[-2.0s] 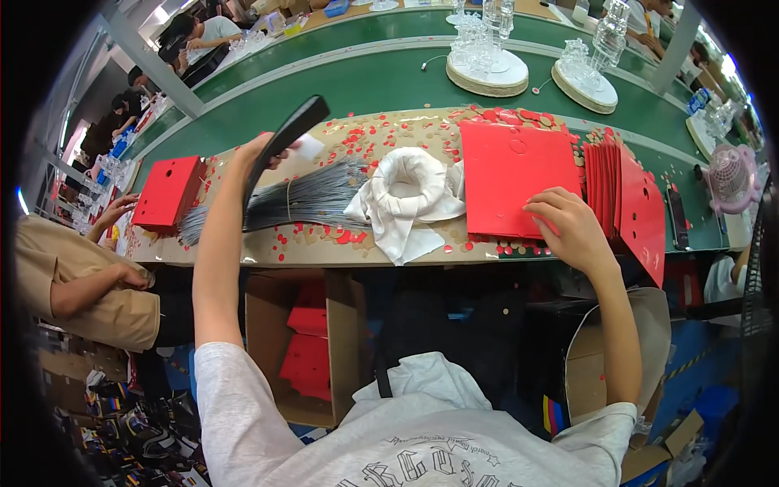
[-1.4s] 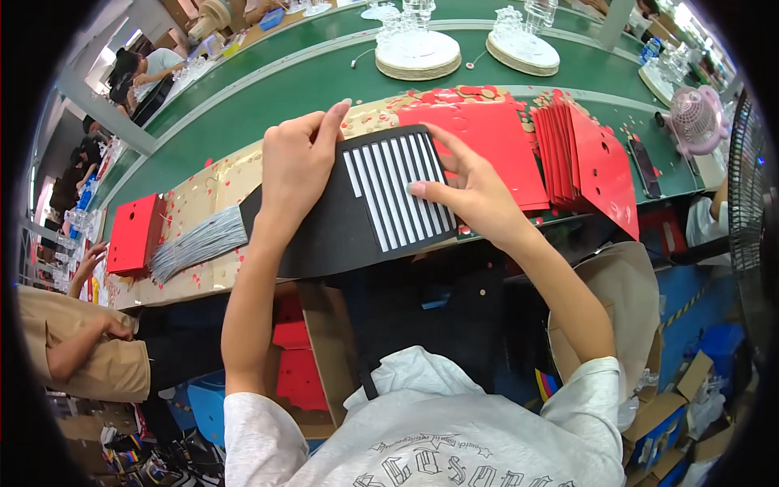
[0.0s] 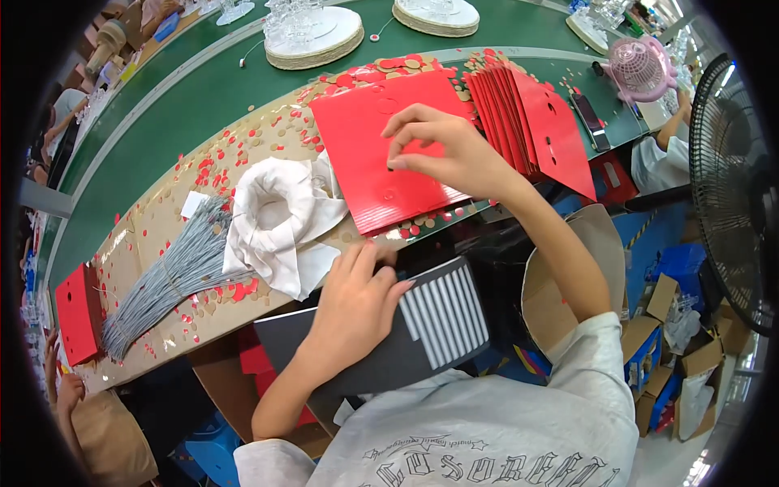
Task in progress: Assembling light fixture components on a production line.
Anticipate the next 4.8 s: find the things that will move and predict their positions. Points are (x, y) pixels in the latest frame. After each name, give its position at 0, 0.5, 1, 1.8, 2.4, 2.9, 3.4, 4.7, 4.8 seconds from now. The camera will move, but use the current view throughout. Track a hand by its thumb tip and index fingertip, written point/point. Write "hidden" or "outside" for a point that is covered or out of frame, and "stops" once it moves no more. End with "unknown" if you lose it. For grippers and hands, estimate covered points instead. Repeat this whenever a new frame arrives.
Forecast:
black sheet of adhesive pads with white stripes: (375, 338) (406, 274) (402, 269) (415, 275) (419, 315) (405, 294) (398, 305) (406, 280) (404, 276)
red cardboard sheet: (392, 149) (392, 149) (392, 149) (411, 62) (553, 135) stops
small black adhesive pad: (391, 167) (373, 178) (375, 178) (387, 122) (537, 135) (559, 143) (559, 143) hidden hidden
left hand: (401, 284)/(383, 285) (404, 242)/(388, 243) (406, 241)/(389, 235) (395, 261)/(380, 265) (374, 263)/(369, 281) (396, 231)/(387, 247) (392, 229)/(393, 238) (408, 227)/(393, 225) (406, 223)/(394, 225)
right hand: (398, 165)/(398, 160) (377, 178)/(377, 170) (396, 127)/(391, 104) outside (553, 98)/(548, 77) (476, 240)/(462, 221) (443, 302)/(443, 294) (381, 154)/(377, 141) (398, 131)/(393, 114)

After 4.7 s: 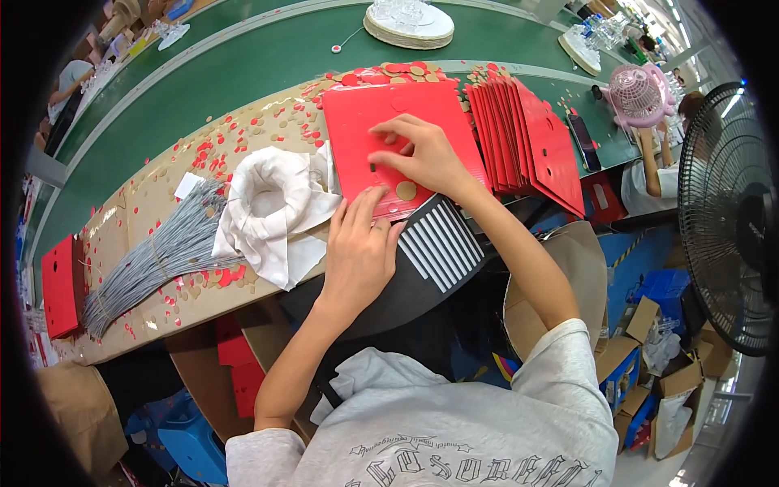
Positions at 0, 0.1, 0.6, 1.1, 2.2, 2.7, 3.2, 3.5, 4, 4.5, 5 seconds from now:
black sheet of adhesive pads with white stripes: (392, 280) (390, 276) (394, 267) (396, 269) (391, 300) (380, 286) (342, 285) (344, 286) (374, 292) (385, 278) (394, 269)
red cardboard sheet: (402, 144) (402, 144) (402, 144) (402, 144) (551, 154) (558, 154) stops
small black adhesive pad: (374, 167) (374, 167) (374, 167) (374, 167) (533, 154) (550, 154) stops
left hand: (398, 228)/(383, 225) (396, 224)/(383, 225) (398, 229)/(383, 215) (398, 227)/(383, 214) (395, 235)/(382, 244) (371, 205)/(361, 223) (331, 201)/(328, 215) (325, 196)/(327, 210) (369, 238)/(363, 242) (398, 231)/(382, 223) (398, 222)/(387, 221)
right hand: (377, 155)/(374, 141) (396, 133)/(393, 116) (401, 113)/(397, 103) (400, 100)/(393, 73) (559, 116)/(558, 96) (428, 295)/(423, 281) (386, 299)/(389, 291) (386, 303)/(387, 294) (433, 273)/(440, 261) (373, 166)/(377, 164) (375, 167)/(378, 165)

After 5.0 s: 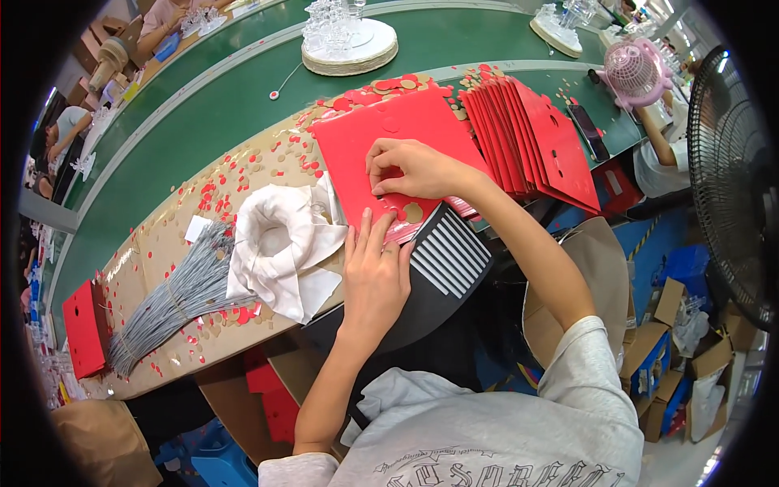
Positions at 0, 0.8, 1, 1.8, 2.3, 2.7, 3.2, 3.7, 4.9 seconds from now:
black sheet of adhesive pads with white stripes: (408, 292) (416, 294) (416, 289) (420, 307) (422, 327) (404, 315) (394, 313) (389, 319) (413, 300)
red cardboard sheet: (399, 161) (399, 161) (399, 161) (540, 50) (550, 147) (560, 147) stops
small black adhesive pad: (377, 196) (380, 194) (380, 194) (502, 47) (534, 146) (555, 151) (555, 151) (555, 151) hidden
left hand: (406, 245)/(396, 244) (411, 247)/(396, 245) (413, 247)/(399, 244) (371, 265)/(372, 273) (393, 257)/(384, 276) (399, 236)/(387, 259) (372, 236)/(368, 258) (367, 238)/(369, 259) (405, 240)/(396, 232)
right hand: (378, 191)/(380, 189) (398, 143)/(394, 123) (391, 115)/(381, 87) (562, 10)/outside (551, 116)/(540, 96) (453, 303)/(440, 285) (436, 318)/(439, 311) (431, 326)/(430, 319) (386, 156)/(383, 143)

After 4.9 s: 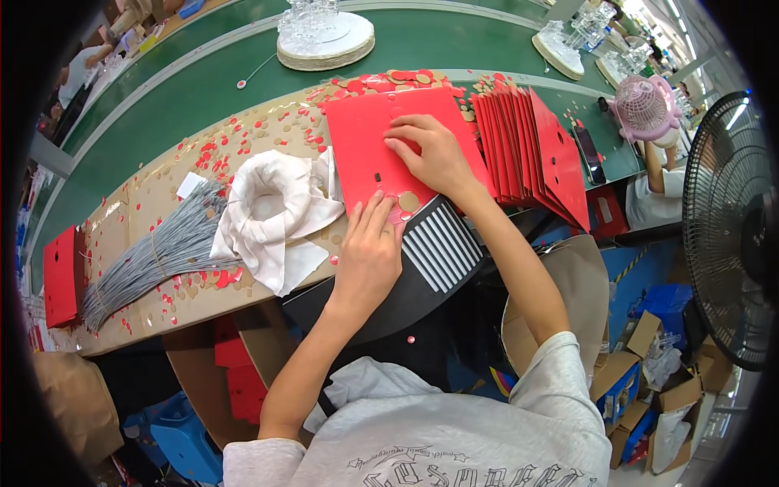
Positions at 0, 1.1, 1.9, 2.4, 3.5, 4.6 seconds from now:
black sheet of adhesive pads with white stripes: (396, 287) (408, 275) (399, 304) (412, 309) (405, 311) (380, 300)
red cardboard sheet: (404, 152) (428, 91) (553, 168) (553, 167) (536, 138) (548, 137)
small black adhesive pad: (377, 177) (389, 127) (540, 169) (543, 168) (528, 138) (554, 154)
left hand: (397, 226)/(389, 217) (387, 231)/(381, 236) (381, 238)/(366, 259) (399, 241)/(384, 263) (391, 239)/(384, 254) (368, 210)/(363, 237)
right hand: (391, 143)/(390, 130) (443, 29)/outside (552, 138)/(552, 120) (577, 181)/(576, 201) (565, 152)/(567, 165) (439, 321)/(431, 309)

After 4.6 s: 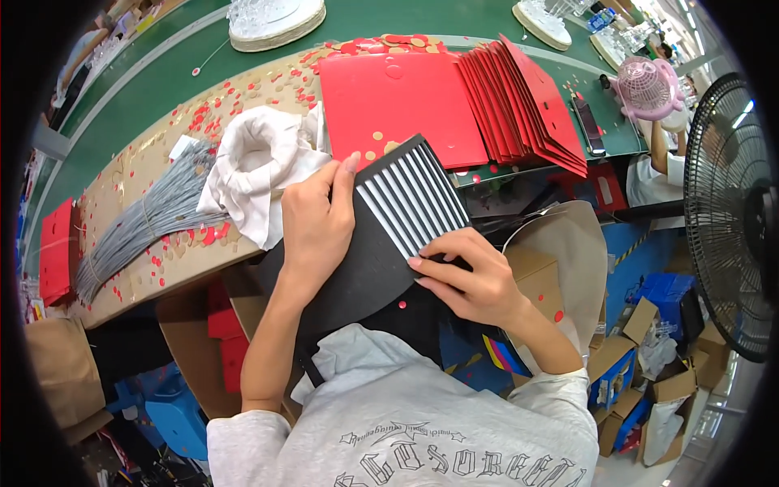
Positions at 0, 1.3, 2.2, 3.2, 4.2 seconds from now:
black sheet of adhesive pads with white stripes: (363, 253) (366, 263) (378, 240) (377, 239) (387, 267)
red cardboard sheet: (399, 110) (399, 110) (399, 110) (399, 110) outside
small black adhesive pad: hidden hidden (366, 138) (366, 138) (390, 15)
left hand: (351, 160)/(347, 189) (373, 205)/(361, 210) (381, 188)/(374, 182) (382, 188)/(376, 185) (357, 206)/(350, 206)
right hand: (426, 279)/(415, 262) (406, 151)/(412, 140) (387, 103)/(384, 88) (395, 79)/(387, 66) outside

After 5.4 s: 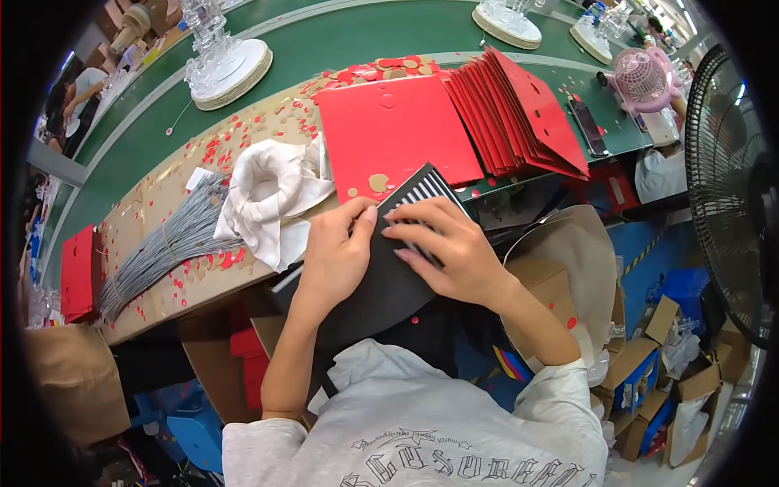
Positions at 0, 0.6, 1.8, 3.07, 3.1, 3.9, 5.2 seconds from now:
black sheet of adhesive pads with white stripes: (375, 268) (366, 282) (381, 276) (390, 262) (390, 262) (394, 263) (395, 279)
red cardboard sheet: (396, 136) (396, 136) (396, 136) (396, 136) (396, 136) (393, 142) (566, 73)
small black adhesive pad: hidden hidden (372, 153) (354, 159) (354, 159) (354, 159) (549, 78)
left hand: (369, 207)/(374, 210) (367, 230)/(363, 238) (379, 217)/(375, 210) (377, 228)/(375, 219) (376, 228)/(374, 219) (388, 229)/(383, 222) (358, 229)/(366, 234)
right hand: (405, 254)/(391, 233) (391, 253)/(384, 241) (379, 151)/(375, 144) (395, 111)/(391, 101) (394, 111)/(388, 101) (396, 105)/(384, 81) (573, 33)/(555, 4)

